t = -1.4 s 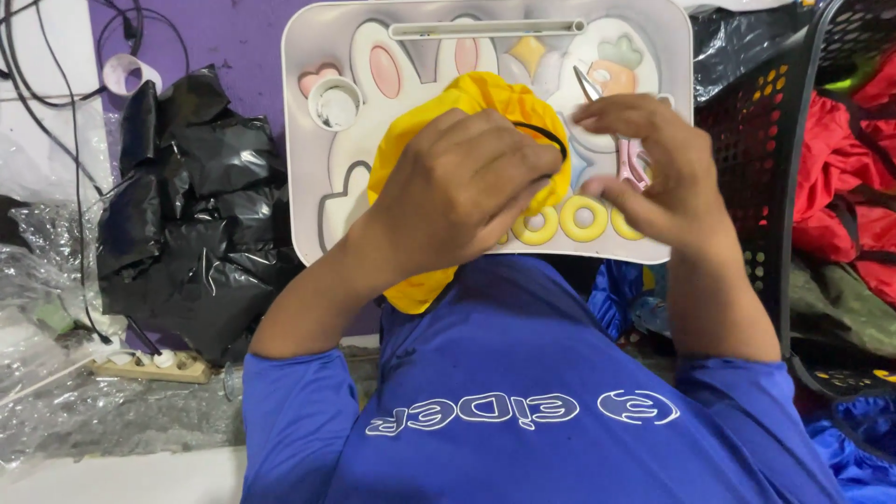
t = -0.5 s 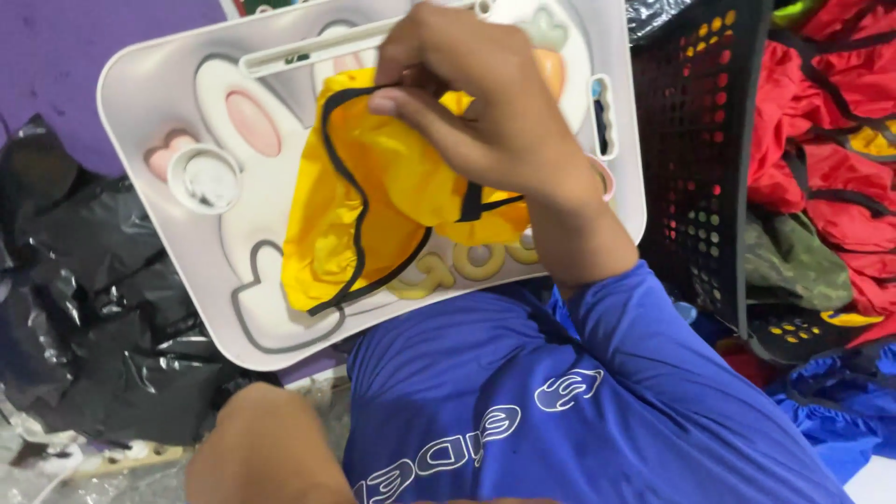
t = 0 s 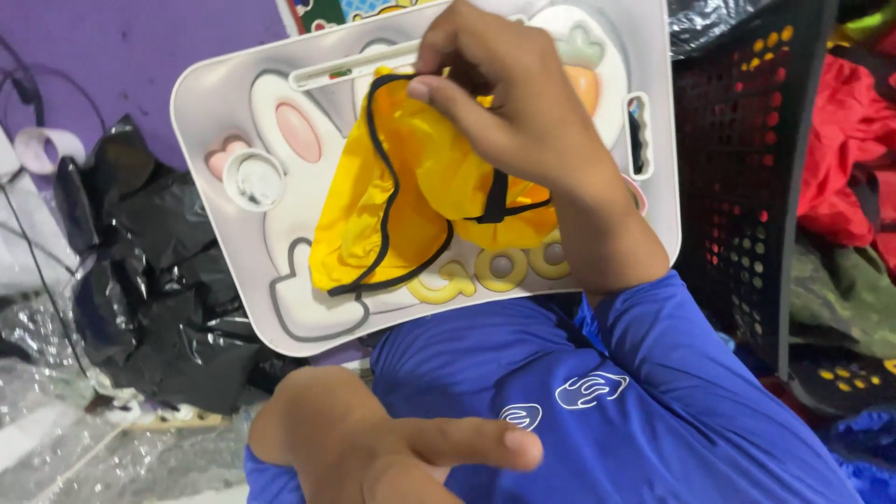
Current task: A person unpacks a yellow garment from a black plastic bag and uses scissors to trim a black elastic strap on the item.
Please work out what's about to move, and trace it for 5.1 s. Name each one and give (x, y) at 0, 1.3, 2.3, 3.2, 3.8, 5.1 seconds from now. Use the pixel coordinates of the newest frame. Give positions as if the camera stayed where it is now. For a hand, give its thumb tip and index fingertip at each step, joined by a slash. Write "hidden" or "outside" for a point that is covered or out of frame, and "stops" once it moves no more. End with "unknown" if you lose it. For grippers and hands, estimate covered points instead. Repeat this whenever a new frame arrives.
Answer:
yellow garment with black elastic trim: (420, 182) (470, 141) (461, 130) (473, 131) (466, 129) (442, 100)
left hand: (445, 144)/(439, 120) (421, 86)/(428, 92) (438, 103)/(442, 78) (427, 117)/(433, 92) (416, 125)/(426, 85) (403, 84)/(387, 69)
right hand: (428, 84)/(433, 80) (527, 74)/(512, 60) (539, 66)/(519, 41) (536, 96)/(524, 77) (557, 71)/(532, 56) (553, 58)/(581, 89)

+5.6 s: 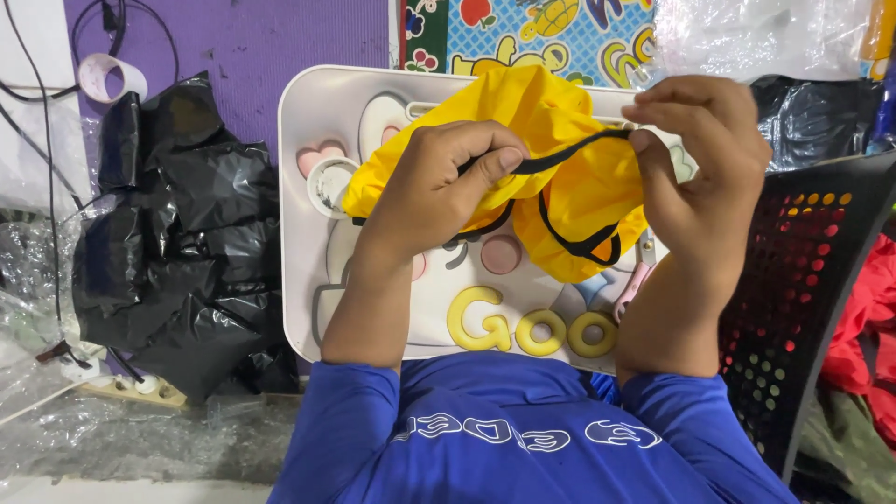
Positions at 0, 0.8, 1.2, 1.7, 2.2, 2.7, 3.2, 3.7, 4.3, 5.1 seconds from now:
yellow garment with black elastic trim: (535, 168) (546, 171) (545, 172) (554, 142) (545, 158) (542, 158) (538, 174) (555, 181) (542, 181) (549, 176)
left hand: (517, 160)/(518, 164) (514, 166)/(496, 177) (521, 182)/(508, 183) (527, 166)/(545, 154) (512, 145)/(504, 181) (480, 153)/(465, 184) (490, 161)/(489, 148) (468, 176)/(478, 178) (526, 169)/(530, 163) (509, 179)/(472, 193)
right hand: (631, 141)/(629, 119) (636, 162)/(631, 161) (628, 161)/(623, 162) (577, 169)/(596, 149) (628, 149)/(623, 185) (632, 169)/(654, 195) (615, 167)/(625, 153) (669, 149)/(665, 158) (566, 181)/(574, 151) (616, 168)/(643, 205)

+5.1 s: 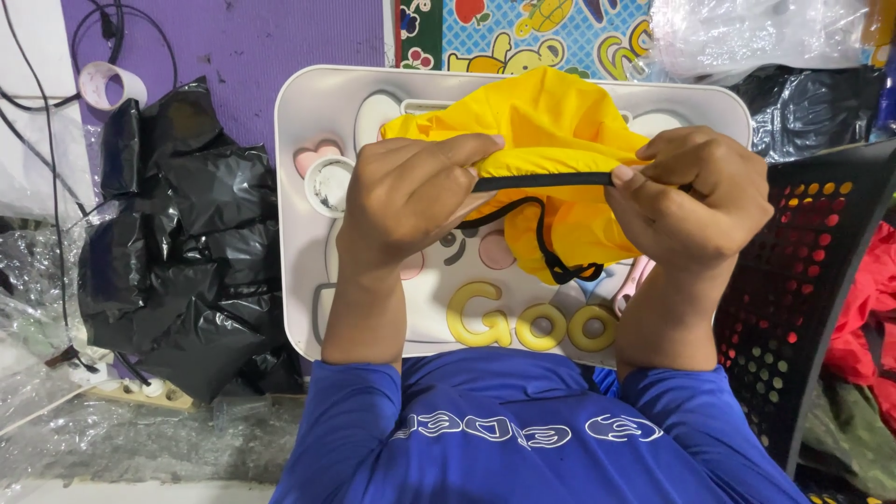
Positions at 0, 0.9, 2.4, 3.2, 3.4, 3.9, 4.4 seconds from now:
left hand: (501, 170)/(462, 185) (532, 184)/(547, 181) (490, 166)/(471, 198) (513, 164)/(517, 164) (523, 174)/(528, 169) (486, 143)/(483, 138) (455, 150)/(458, 163)
right hand: (615, 154)/(644, 193) (611, 162)/(641, 209) (609, 172)/(637, 207) (591, 164)/(587, 150) (571, 173)/(587, 155) (616, 153)/(625, 145) (670, 151)/(668, 148)

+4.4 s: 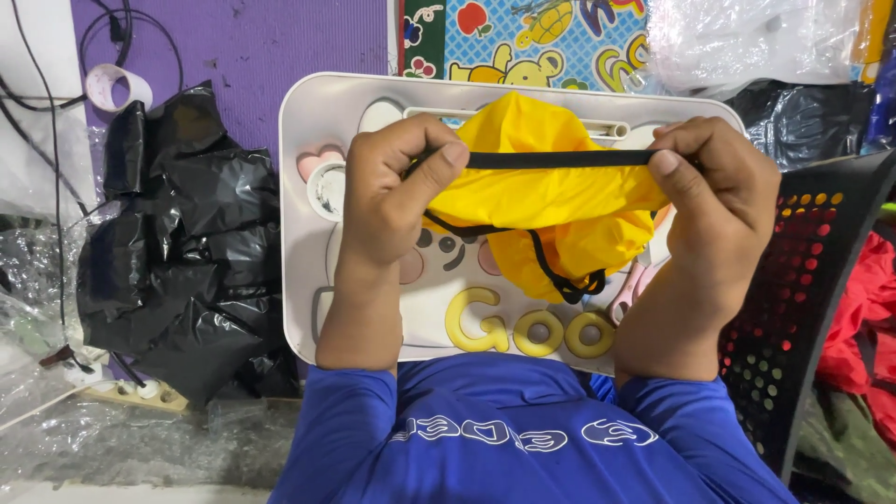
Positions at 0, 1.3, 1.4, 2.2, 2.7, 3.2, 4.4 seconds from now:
left hand: (458, 157)/(461, 170) (483, 157)/(485, 154) (491, 151)/(499, 129) (524, 210)/(536, 187) (531, 201)/(540, 176) (528, 205)/(545, 177) (488, 186)/(485, 172)
right hand: (663, 163)/(661, 160) (626, 167)/(617, 167) (619, 168)/(611, 167) (578, 173)/(581, 166) (552, 172)/(558, 186) (565, 196)/(567, 162) (634, 162)/(637, 148)

